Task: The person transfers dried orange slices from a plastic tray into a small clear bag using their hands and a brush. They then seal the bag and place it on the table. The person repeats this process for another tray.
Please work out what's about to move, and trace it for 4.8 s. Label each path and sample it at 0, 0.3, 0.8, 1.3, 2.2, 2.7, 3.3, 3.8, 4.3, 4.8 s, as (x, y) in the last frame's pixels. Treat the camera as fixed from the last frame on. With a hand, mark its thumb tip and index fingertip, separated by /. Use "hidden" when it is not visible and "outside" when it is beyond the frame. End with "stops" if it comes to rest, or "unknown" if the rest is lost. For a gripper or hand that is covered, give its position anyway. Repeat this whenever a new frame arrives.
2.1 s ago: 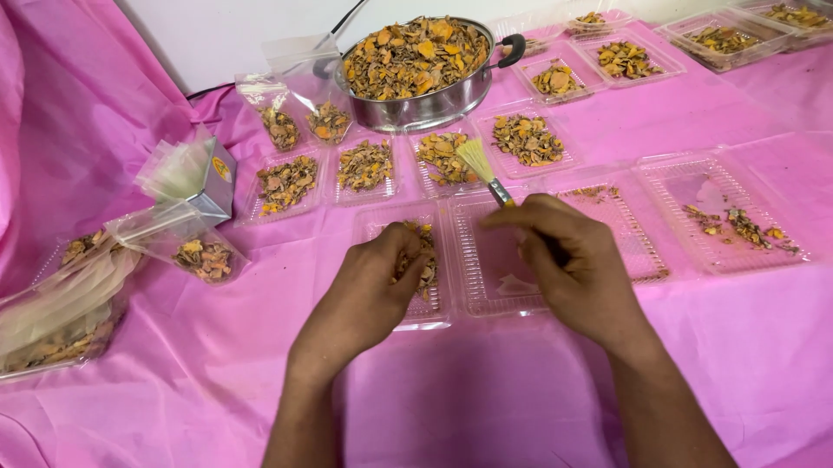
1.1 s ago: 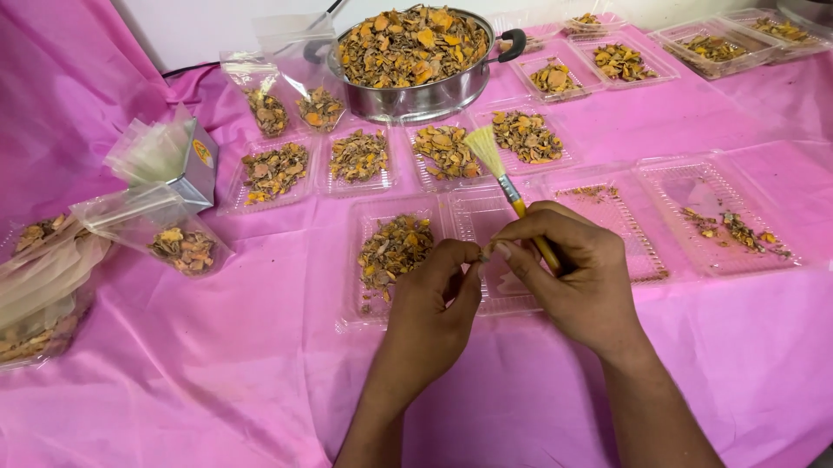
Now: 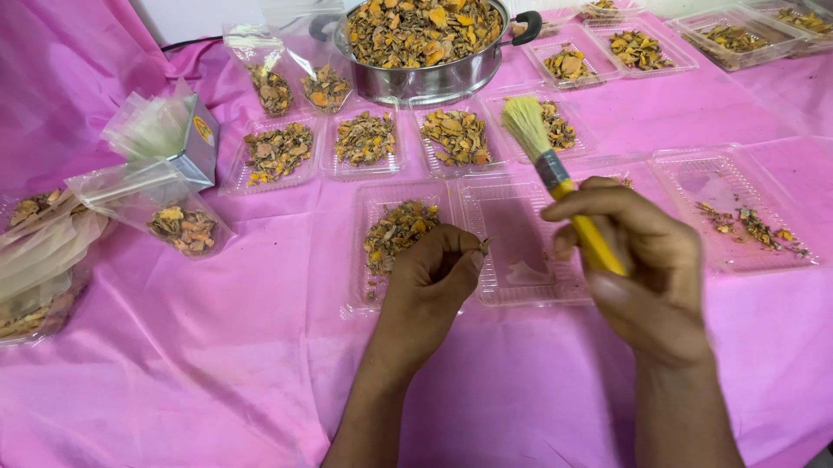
yellow-handled paintbrush: (568, 198) (625, 246) (613, 265) (560, 259) (546, 230) (533, 243) (552, 304) (538, 305) (549, 232) (576, 203)
small brownish dried slice: (483, 246) (476, 236) (457, 234) (450, 235) (507, 262) (494, 260) (450, 239) (445, 236) (477, 244) (517, 255)
left hand: (476, 258)/(472, 272) (464, 253)/(460, 266) (449, 252)/(429, 272) (449, 252)/(423, 269) (490, 267)/(498, 282) (480, 262)/(482, 269) (442, 248)/(428, 275) (433, 244)/(417, 275) (471, 254)/(472, 268) (402, 278)/(403, 291)
right hand: (594, 261)/(557, 218) (619, 259)/(597, 251) (641, 292)/(620, 264) (582, 282)/(557, 270) (533, 255)/(527, 243) (509, 273)/(509, 260) (546, 322)/(532, 283) (535, 308)/(512, 285) (531, 261)/(513, 234) (559, 220)/(537, 206)

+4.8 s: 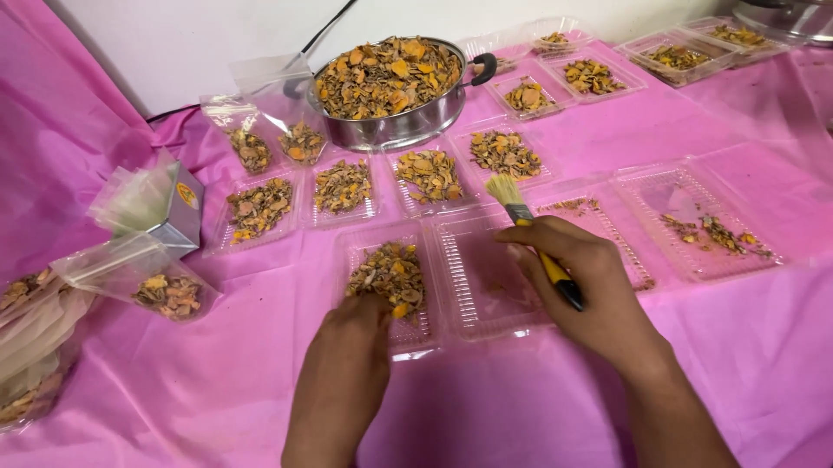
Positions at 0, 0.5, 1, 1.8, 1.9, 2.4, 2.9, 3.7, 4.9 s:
yellow-handled paintbrush: (531, 237) (544, 227) (540, 231) (474, 275) (464, 272) (416, 260) (408, 262) (526, 337) (502, 281)
small bright orange dried slice: hidden hidden hidden hidden hidden hidden (376, 292) (423, 280) (469, 308)
left hand: (382, 322)/(384, 334) (365, 336)/(385, 333) (363, 338)/(381, 336) (437, 303)/(440, 314) (435, 303)/(436, 312) (376, 317)/(367, 327) (386, 313)/(382, 323) (418, 299)/(413, 312) (454, 307)/(452, 318)
right hand: (518, 254)/(496, 242) (537, 245)/(514, 237) (533, 258)/(508, 248) (451, 288)/(449, 290) (442, 289)/(439, 292) (399, 276)/(380, 274) (391, 281)/(371, 278) (540, 328)/(510, 312) (487, 306)/(477, 298)

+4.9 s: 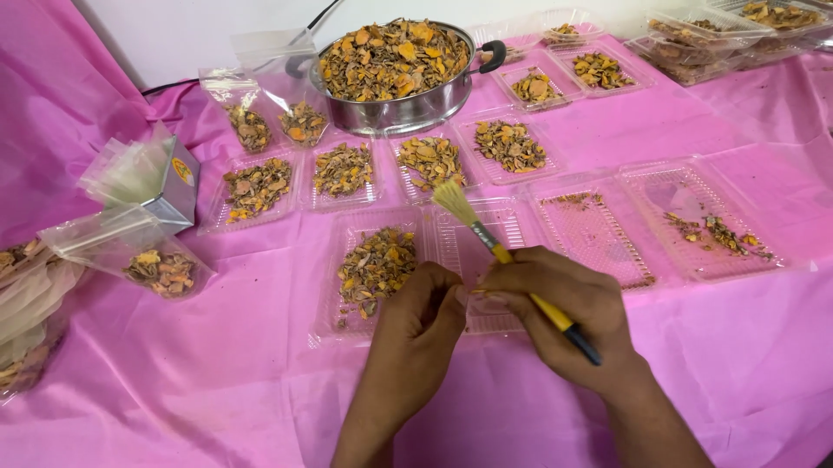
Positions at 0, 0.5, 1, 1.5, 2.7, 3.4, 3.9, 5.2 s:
yellow-handled paintbrush: (513, 268) (507, 269) (530, 311) (562, 315) (565, 223) (556, 239) (536, 252) (538, 275)
small bright orange dried slice: (476, 294) (478, 294) (443, 280) (435, 278) (507, 224) stops
left hand: (459, 293)/(457, 304) (473, 318)/(476, 322) (440, 303)/(432, 315) (433, 299)/(424, 316) (391, 290)/(399, 303) (392, 285)/(397, 302) (383, 259)/(389, 270) (446, 303)/(445, 303)
right hand: (496, 292)/(485, 284) (487, 292)/(480, 283) (542, 322)/(520, 293) (564, 329)/(541, 299) (548, 227)/(532, 224) (540, 249)/(520, 242) (523, 264)/(503, 255) (532, 288)/(525, 259)

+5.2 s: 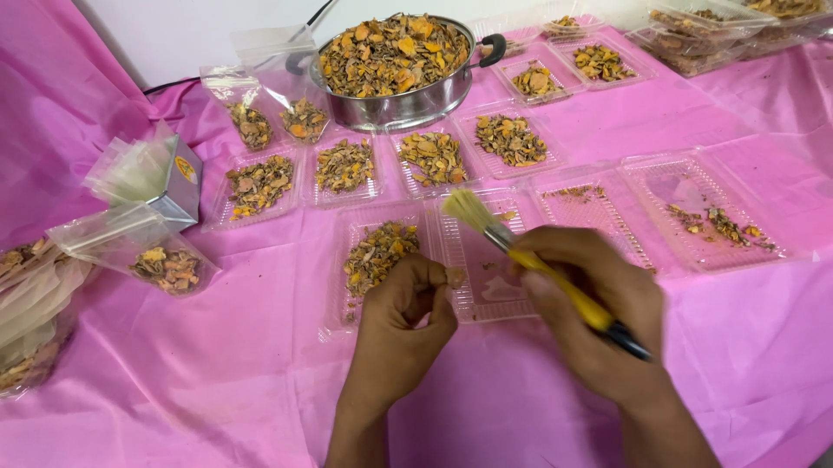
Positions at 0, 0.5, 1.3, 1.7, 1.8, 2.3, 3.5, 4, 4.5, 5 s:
yellow-handled paintbrush: (536, 268) (522, 323) (545, 283) (503, 260) (514, 257) (506, 269) (524, 270) (517, 311) (574, 256) (555, 220)
round orange-brown dried slice: (454, 276) (422, 264) (438, 267) (465, 273) (477, 271) (473, 279) (456, 263) (434, 255) (445, 259) (516, 247)
left hand: (445, 297)/(444, 297) (429, 282)/(429, 283) (432, 286)/(434, 279) (459, 285)/(457, 298) (456, 285)/(456, 300) (463, 293)/(458, 305) (448, 279)/(452, 277) (429, 271)/(433, 275) (437, 274)/(442, 273) (397, 277)/(395, 268)
right hand: (530, 280)/(523, 251) (533, 322)/(508, 296) (538, 292)/(505, 275) (483, 285)/(473, 267) (492, 281)/(482, 267) (486, 278)/(477, 267) (518, 274)/(524, 245) (522, 321)/(508, 290) (560, 264)/(537, 247) (534, 226)/(524, 224)

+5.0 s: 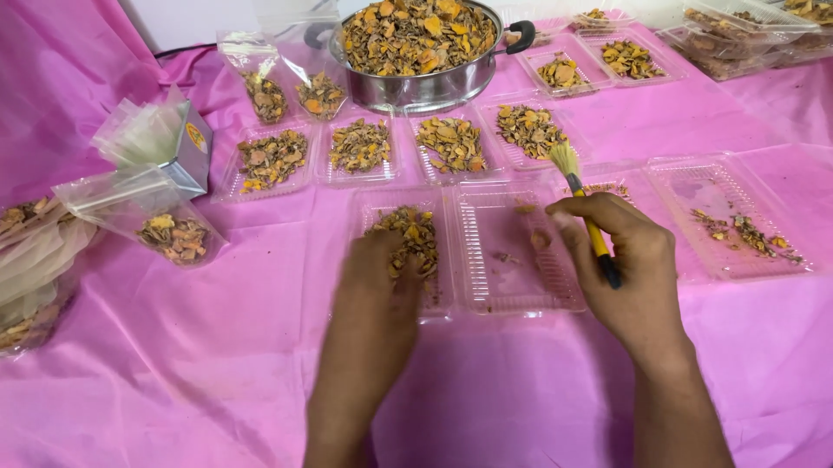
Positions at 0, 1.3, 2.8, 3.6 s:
yellow-handled paintbrush: (584, 213) (446, 195) (459, 213) (579, 309)
large orange dried slice: hidden hidden (412, 237) (479, 230)
left hand: (413, 263)/(410, 254) (379, 259)/(386, 275) (401, 259)/(405, 271) (463, 251)/(468, 263)
right hand: (562, 218)/(551, 216) (417, 226)/(409, 230) (419, 240)/(421, 243) (578, 311)/(558, 280)

